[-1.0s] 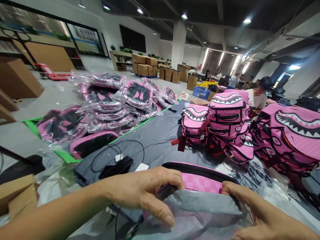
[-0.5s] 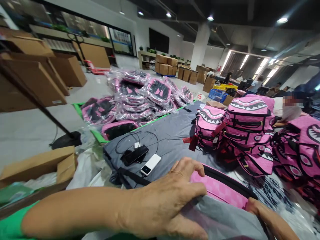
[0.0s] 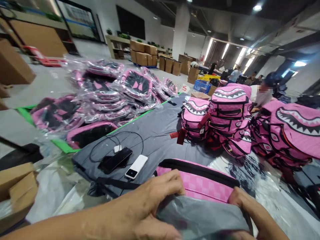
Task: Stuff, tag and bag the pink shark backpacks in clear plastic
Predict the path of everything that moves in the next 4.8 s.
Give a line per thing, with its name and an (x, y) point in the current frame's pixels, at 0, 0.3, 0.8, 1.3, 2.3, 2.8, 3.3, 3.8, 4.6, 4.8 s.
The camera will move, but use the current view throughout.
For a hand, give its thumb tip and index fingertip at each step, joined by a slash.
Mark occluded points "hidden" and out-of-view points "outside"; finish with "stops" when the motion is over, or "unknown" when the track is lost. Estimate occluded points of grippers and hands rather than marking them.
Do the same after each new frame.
pink shark backpack: (199, 193) (201, 199) (199, 192) (199, 194) (181, 201) (186, 194) (182, 205) (173, 204) (184, 196) (184, 194)
large white tissue wrapping sheet: (202, 219) (201, 202) (208, 170) (204, 175) (182, 221) (187, 195) (188, 196) (185, 196) (179, 211) (177, 211)
left hand: outside/(187, 211) (191, 220)/(185, 181) (182, 164)/(184, 164) (176, 177)/(181, 174) (145, 186)/(161, 188) unknown
right hand: (229, 227)/(233, 222) (226, 214)/(230, 194) (226, 184)/(230, 185) (225, 188)/(230, 189) (215, 238)/(214, 207) (210, 189)/(218, 203) (221, 201)/(221, 210) (214, 207)/(221, 216) outside (198, 237)/outside

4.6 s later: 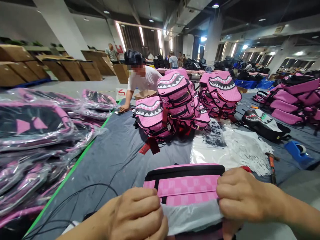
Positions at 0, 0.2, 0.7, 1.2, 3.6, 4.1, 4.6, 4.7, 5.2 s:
pink shark backpack: (187, 200) (187, 197) (187, 196) (193, 186) hidden hidden hidden (174, 197) (173, 206)
large white tissue wrapping sheet: (191, 216) (189, 216) (190, 196) (208, 168) hidden hidden hidden (176, 163) (179, 166)
left hand: (165, 231)/(166, 227) (159, 222)/(164, 223) (157, 207)/(155, 210) (205, 179)/(196, 177) unknown
right hand: (215, 234)/(235, 219) (214, 217)/(230, 223) (224, 196)/(225, 202) (224, 177)/(224, 183) (258, 194)/(258, 198) (262, 201)/(263, 210) (226, 158)/(224, 167) (211, 151)/(210, 159) (194, 155)/(195, 158)

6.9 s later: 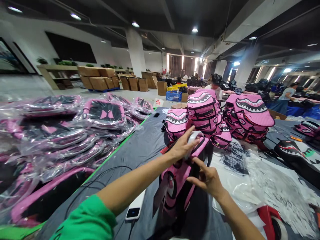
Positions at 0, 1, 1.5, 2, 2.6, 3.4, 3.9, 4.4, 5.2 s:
pink shark backpack: (184, 179) (195, 173) (192, 169) (190, 166) stops
large white tissue wrapping sheet: (193, 140) (192, 146) stops
small white tissue wrapping sheet: hidden hidden outside outside (245, 225) (229, 234) (226, 234) (199, 206) (192, 193)
left hand: (197, 141)/(197, 132) (198, 159)/(192, 152) unknown
right hand: (187, 182)/(189, 162) (232, 166)/(226, 157) (239, 239)/outside (245, 229)/(244, 239) (244, 216)/(243, 221) (237, 218)/(230, 215) (212, 209)/(215, 219) (199, 172)/(202, 181) (198, 170)/(201, 178)

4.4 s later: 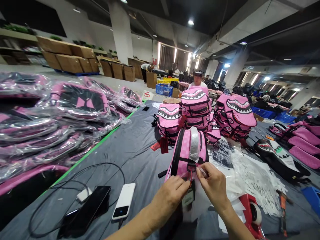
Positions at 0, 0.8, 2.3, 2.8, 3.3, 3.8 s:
small white tissue wrapping sheet: (199, 197) (191, 186) (194, 180) (186, 182) (186, 180) (187, 174)
left hand: (188, 189)/(191, 187) (179, 174)/(176, 174) (179, 155)/(179, 163) (186, 153)/(181, 164) (181, 159)/(180, 167) (183, 164)/(186, 165)
right hand: (199, 166)/(200, 174) (197, 164)/(199, 171) (200, 158)/(205, 167) (187, 158)/(188, 168) (193, 162)/(185, 161) (187, 158)/(181, 156)

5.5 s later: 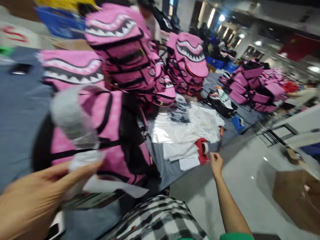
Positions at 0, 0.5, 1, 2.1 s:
small white tissue wrapping sheet: hidden hidden (90, 171) (88, 194)
right hand: (209, 152)/(208, 156) (210, 156)/(209, 159) (192, 160)/(194, 169) (86, 166)/(110, 160)

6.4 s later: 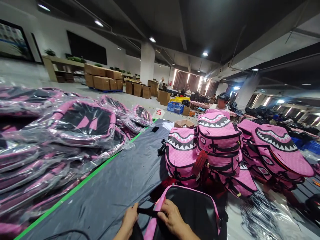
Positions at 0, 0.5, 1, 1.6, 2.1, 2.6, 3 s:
pink shark backpack: (186, 217) (187, 229) outside (182, 216) (181, 219) outside outside
right hand: (158, 214)/(160, 218) (168, 200)/(164, 201) outside (220, 214)/(221, 214) unknown

